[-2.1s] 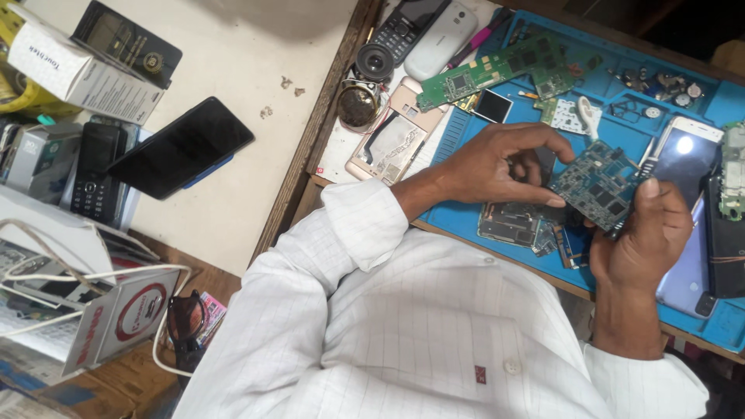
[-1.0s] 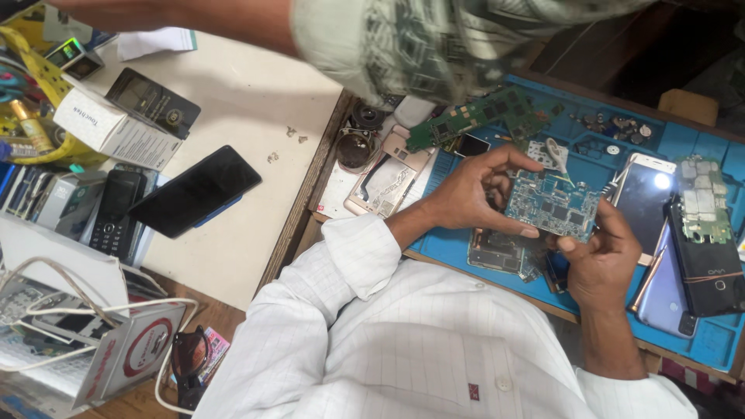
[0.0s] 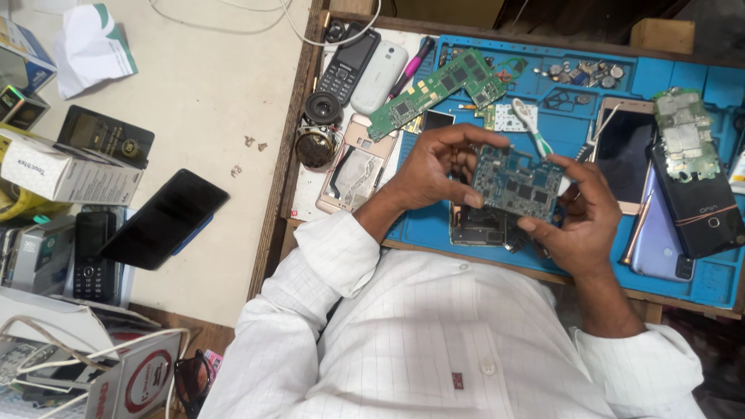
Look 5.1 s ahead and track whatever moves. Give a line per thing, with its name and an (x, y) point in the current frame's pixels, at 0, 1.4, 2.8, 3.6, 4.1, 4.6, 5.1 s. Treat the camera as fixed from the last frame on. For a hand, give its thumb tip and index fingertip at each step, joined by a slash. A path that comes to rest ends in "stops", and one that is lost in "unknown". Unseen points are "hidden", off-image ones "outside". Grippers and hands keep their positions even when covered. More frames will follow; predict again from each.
rectangular teal circuit board: (517, 183) (523, 164) (533, 174) (526, 171) (522, 175) stops
left hand: (481, 206)/(501, 145) (481, 142)/(497, 122) (496, 227)/(507, 127) (495, 223)/(503, 127) (495, 228)/(509, 130) stops
right hand: (518, 221)/(550, 160) (540, 187)/(548, 158) (555, 172)/(546, 178) (545, 176)/(534, 185) (543, 179)/(533, 190) stops

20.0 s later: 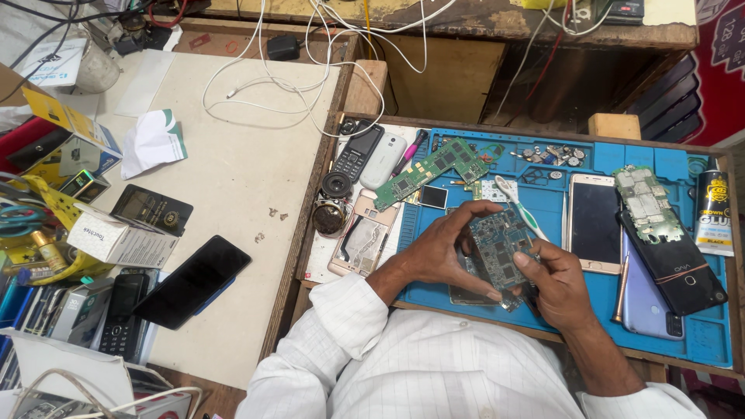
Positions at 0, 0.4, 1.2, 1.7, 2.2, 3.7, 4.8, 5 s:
rectangular teal circuit board: (503, 248) (504, 248) (509, 239) (490, 214) (484, 206) (488, 218) (488, 214) (470, 199)
black and white screwdriver: hidden hidden (549, 232) (562, 234) (563, 276) (539, 275) (559, 265) (576, 257)
left hand: (490, 301)/(500, 208) (489, 300)/(501, 208) (493, 274)/(483, 193) (490, 250)/(479, 184) (485, 241)/(469, 177) (487, 251)/(478, 187) (487, 247)/(474, 186) (476, 228)/(451, 170)
right hand: (521, 257)/(509, 261) (521, 257)/(509, 261) (550, 237)/(539, 245) (542, 242)/(550, 216) (545, 283)/(543, 254) (529, 271)/(524, 253) (550, 261)/(545, 244) (564, 254)/(558, 239)

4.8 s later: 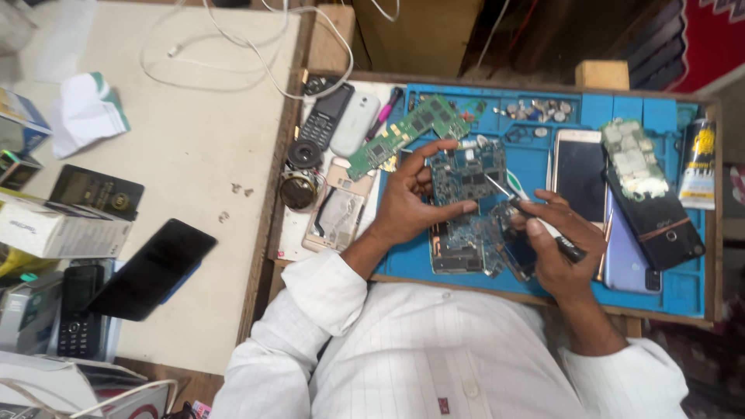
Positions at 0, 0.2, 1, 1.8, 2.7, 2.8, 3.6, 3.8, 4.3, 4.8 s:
rectangular teal circuit board: (469, 173) (451, 158) (388, 159) (464, 190) (472, 184) (473, 188) (459, 177) (449, 164) stops
black and white screwdriver: (541, 223) (559, 215) (500, 233) (526, 213) (575, 200) (572, 203) (559, 200) (550, 203) (538, 208) (526, 212)
notched blue circuit board: (471, 229) (471, 229) (473, 236) (503, 224) (526, 201) (523, 205) (522, 197) (514, 207) (456, 168) (450, 168)
dark blue circuit board with metal shields: (516, 242) (516, 242) (516, 242) (516, 242) (516, 242) (516, 242) (516, 242) (516, 242) (511, 230) (497, 212)
left hand: (468, 209)/(454, 144) (457, 190)/(429, 128) (346, 155)/(392, 128) (463, 221)/(461, 157) (467, 218)/(459, 149) (467, 221)/(462, 152) (467, 207)/(459, 163) (471, 239)/(472, 185) (434, 166)/(424, 136) (475, 197)/(481, 178)
right hand: (533, 220)/(528, 203) (547, 212)/(541, 197) (476, 262)/(484, 221) (506, 219)/(514, 198) (545, 204)/(569, 187) (540, 206)/(565, 187) (525, 221)/(555, 183) (517, 225)/(544, 184) (491, 244)/(508, 203) (492, 231)/(517, 202)

